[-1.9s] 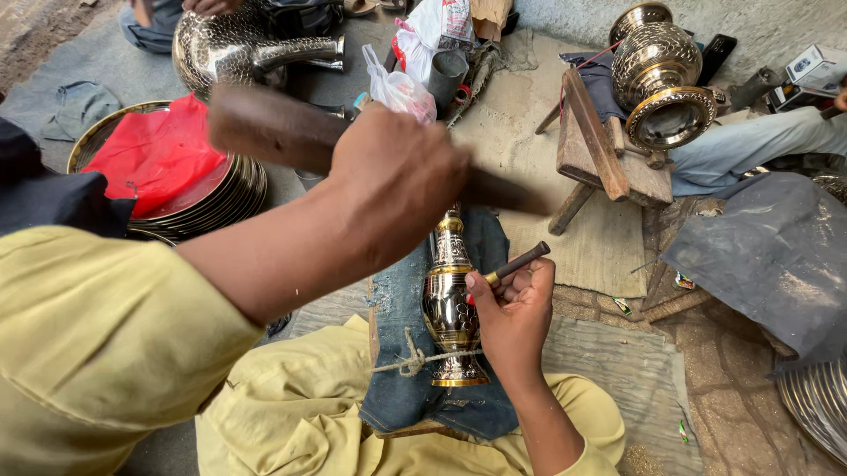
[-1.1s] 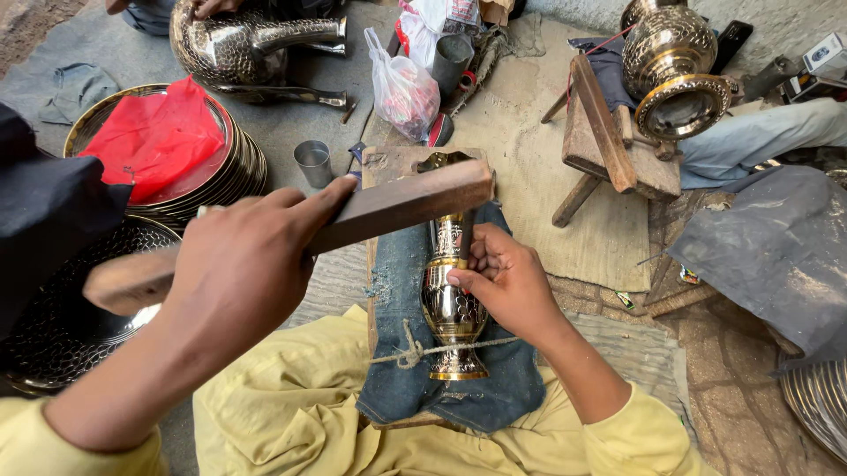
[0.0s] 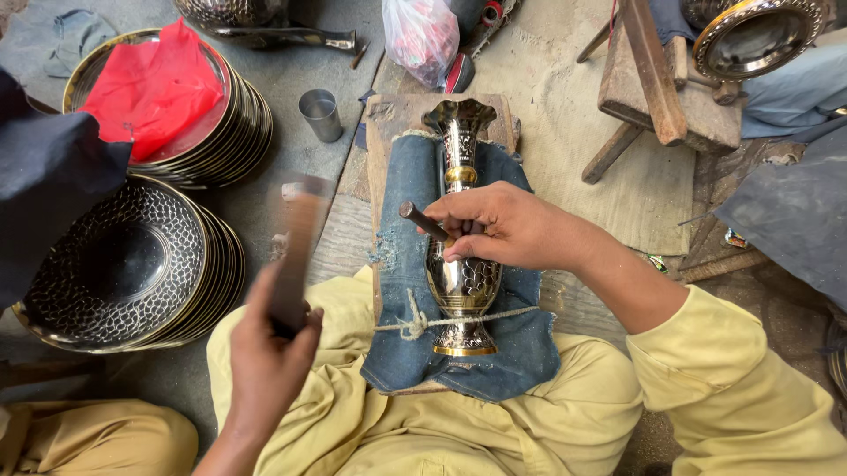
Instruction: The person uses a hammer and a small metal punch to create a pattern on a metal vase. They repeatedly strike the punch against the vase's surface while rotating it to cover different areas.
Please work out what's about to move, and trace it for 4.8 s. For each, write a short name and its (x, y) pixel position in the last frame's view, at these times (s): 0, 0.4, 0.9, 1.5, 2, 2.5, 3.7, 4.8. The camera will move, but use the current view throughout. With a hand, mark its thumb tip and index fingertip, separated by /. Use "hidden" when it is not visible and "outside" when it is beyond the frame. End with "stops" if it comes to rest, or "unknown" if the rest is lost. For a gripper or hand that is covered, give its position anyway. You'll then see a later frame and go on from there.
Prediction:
wooden bar mallet: (288, 284) (282, 255) (298, 206) (297, 158) (460, 98) (445, 71) (321, 302) (311, 118)
small metal punch with red tip: (434, 230) (434, 234) (476, 217) (517, 225) (538, 245) (523, 221) (449, 207) (496, 206)
left hand: (314, 317)/(288, 276) (290, 279)/(274, 212) (306, 230)/(322, 143) (338, 161)/(370, 142) (477, 116)/(477, 116) (438, 77)/(442, 81) (309, 324)/(328, 250) (341, 132)/(396, 91)
right hand: (444, 262)/(420, 228) (449, 259)/(432, 220) (467, 244)/(468, 216) (488, 248)/(509, 225) (493, 245)/(525, 242) (481, 235)/(510, 224) (458, 243)/(435, 202) (471, 234)/(483, 205)

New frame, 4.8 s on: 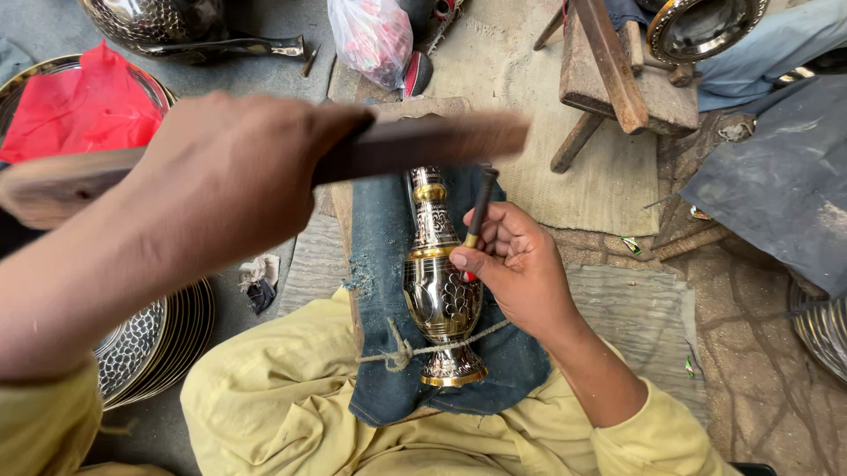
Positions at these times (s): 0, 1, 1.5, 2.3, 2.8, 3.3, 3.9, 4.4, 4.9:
wooden bar mallet: (271, 161) (531, 102) (377, 92) (285, 187) (261, 259) (301, 135) (404, 88) (357, 99) (403, 257)
small metal punch with red tip: (478, 222) (522, 240) (505, 225) (474, 207) (451, 218) (478, 208) (507, 207) (510, 202) (507, 167)
slender engraved metal vase: (439, 264) (439, 264) (439, 264) (439, 264) (439, 264) (439, 264) (439, 264) (439, 264) (453, 238)
left hand: (307, 173)/(361, 119) (527, 101)/(538, 99) (408, 113)/(424, 108) (285, 235)/(295, 170) (273, 294)/(261, 229) (315, 167)/(358, 110) (463, 112)/(474, 94) (425, 116)/(426, 106) (432, 280)/(415, 233)
right hand: (456, 254)/(464, 221) (480, 246)/(513, 241) (469, 250)/(492, 229) (460, 246)/(452, 209) (456, 258)/(436, 225) (463, 246)/(466, 213) (478, 233)/(494, 206) (480, 226)/(497, 200) (484, 176)/(503, 162)

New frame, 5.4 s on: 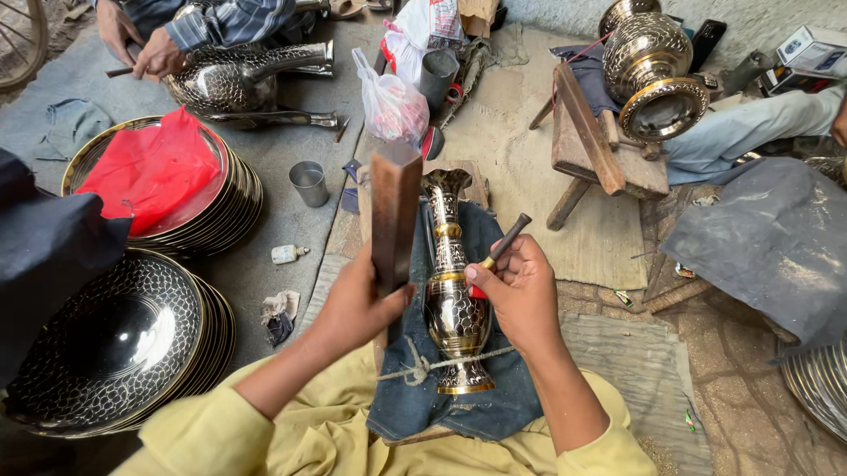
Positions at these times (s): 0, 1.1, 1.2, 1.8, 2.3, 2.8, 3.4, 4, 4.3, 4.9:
wooden bar mallet: (392, 258) (312, 254) (322, 297) (294, 276) (344, 170) (379, 152) (478, 140) (368, 154) (323, 253) (295, 274)
small metal punch with red tip: (500, 251) (461, 238) (454, 245) (437, 256) (471, 242) (496, 250) (514, 270) (493, 247) (466, 236) (441, 253)
left hand: (410, 286)/(397, 239) (313, 266)/(344, 210) (313, 317)/(339, 252) (305, 296)/(298, 225) (345, 198)/(386, 167) (453, 168)/(461, 163) (518, 164)/(522, 157) (439, 167)/(444, 163) (321, 266)/(352, 214) (300, 298)/(300, 238)
right hand: (470, 268)/(490, 253) (450, 268)/(445, 238) (451, 272)/(438, 234) (446, 288)/(433, 267) (455, 267)/(462, 245) (466, 268)/(488, 257) (481, 270)/(504, 270) (465, 270)/(481, 255) (457, 268)/(449, 233) (450, 284)/(433, 259)

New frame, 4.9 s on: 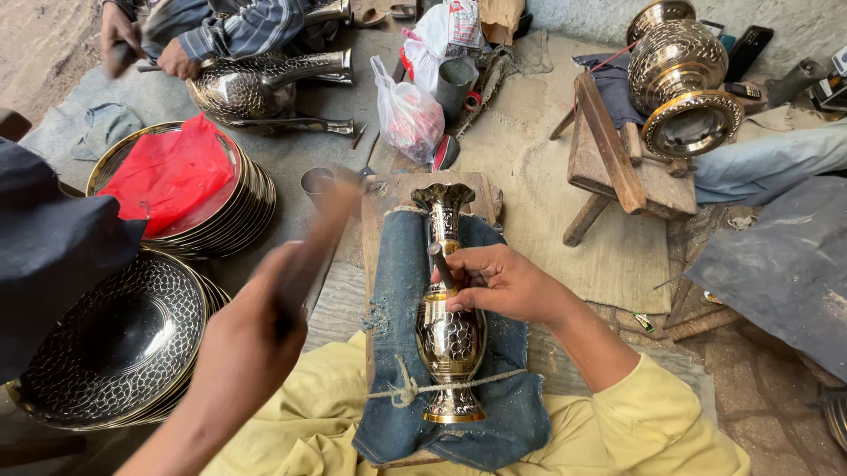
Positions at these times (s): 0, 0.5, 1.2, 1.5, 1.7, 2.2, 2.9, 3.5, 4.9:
wooden bar mallet: (291, 291) (317, 204) (512, 184) (400, 200) (399, 237) (420, 343) (339, 385) (292, 359) (290, 384)
small metal punch with red tip: (445, 274) (479, 263) (521, 287) (518, 288) (536, 280) (533, 258) (411, 287) (406, 292) (405, 314)
slender engraved metal vase: (450, 309) (450, 309) (450, 309) (450, 309) (450, 309) (466, 304) (456, 305) stops
left hand: (296, 315)/(298, 255) (361, 206)/(398, 192) (554, 216)/(554, 202) (449, 227)/(444, 233) (396, 263)/(422, 216) (446, 352)/(434, 298) (345, 415)/(337, 333) (322, 383)/(283, 325) (315, 394)/(285, 348)
right hand: (453, 307)/(436, 279) (462, 291)/(471, 266) (484, 293)/(507, 284) (482, 293)/(504, 281) (501, 279)/(522, 275) (506, 260)/(523, 253) (430, 317)/(407, 284) (431, 323)/(403, 296) (437, 321)/(406, 312)

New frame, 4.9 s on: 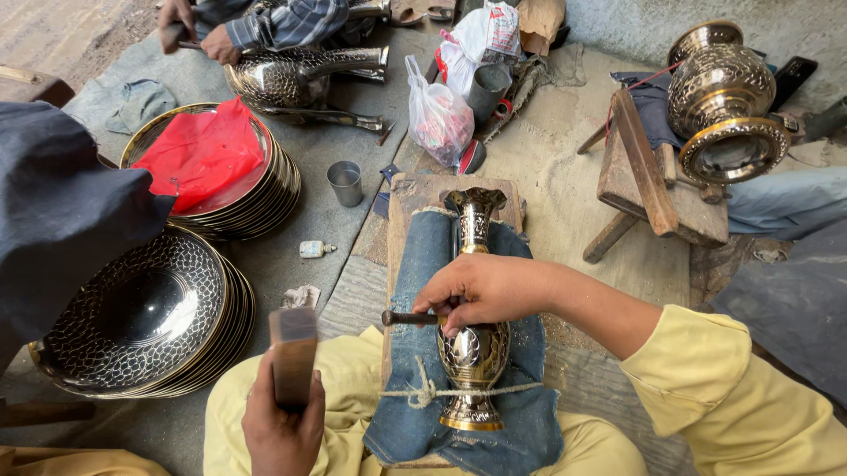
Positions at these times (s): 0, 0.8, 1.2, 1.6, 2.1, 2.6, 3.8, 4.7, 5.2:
wooden bar mallet: (292, 377) (314, 257) (333, 205) (353, 212) (345, 356) (308, 314) (325, 368) (321, 254) (358, 211)
small metal punch with red tip: (416, 319) (457, 269) (495, 272) (510, 291) (455, 277) (440, 281) (438, 292) (466, 263) (498, 270)
left hand: (316, 389)/(292, 340) (319, 281)/(340, 210) (388, 211)/(415, 196) (427, 230)/(448, 217) (332, 387)/(353, 315) (320, 337)/(294, 267) (336, 381)/(330, 319) (338, 270)/(366, 211) (390, 218)/(421, 187)
right hand: (447, 330)/(416, 317) (455, 302)/(452, 275) (466, 299)/(482, 283) (480, 299)/(504, 290) (459, 315)/(447, 276) (448, 321)/(440, 292) (455, 323)/(430, 300) (461, 302)/(460, 270) (473, 297)/(487, 274)

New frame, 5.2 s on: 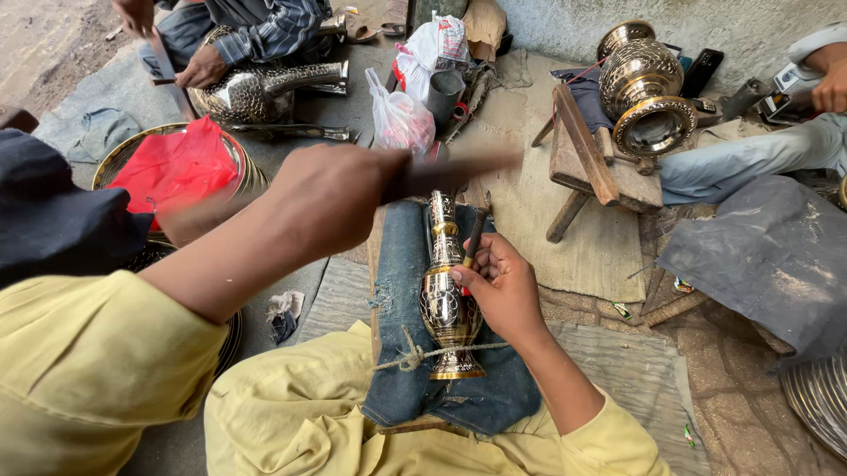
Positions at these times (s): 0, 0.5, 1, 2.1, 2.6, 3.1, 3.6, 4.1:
wooden bar mallet: (341, 192) (461, 186) (399, 250) (325, 330) (328, 363) (292, 306) (335, 234) (417, 187)
small metal punch with red tip: (472, 245) (502, 275) (485, 263) (425, 279) (429, 263) (428, 275) (465, 250) (506, 272)
left hand: (370, 196)/(395, 167) (468, 194)/(494, 159) (388, 278)/(415, 213) (327, 343)/(307, 283) (329, 377)/(333, 311) (311, 328)/(299, 267) (344, 241)/(373, 187) (487, 222)/(490, 210)
right hand: (453, 271)/(463, 249) (469, 277)/(492, 277) (465, 285)/(468, 262) (438, 303)/(421, 282) (441, 293)/(416, 263) (438, 292)/(417, 270) (451, 281)/(454, 257) (477, 281)/(497, 274)

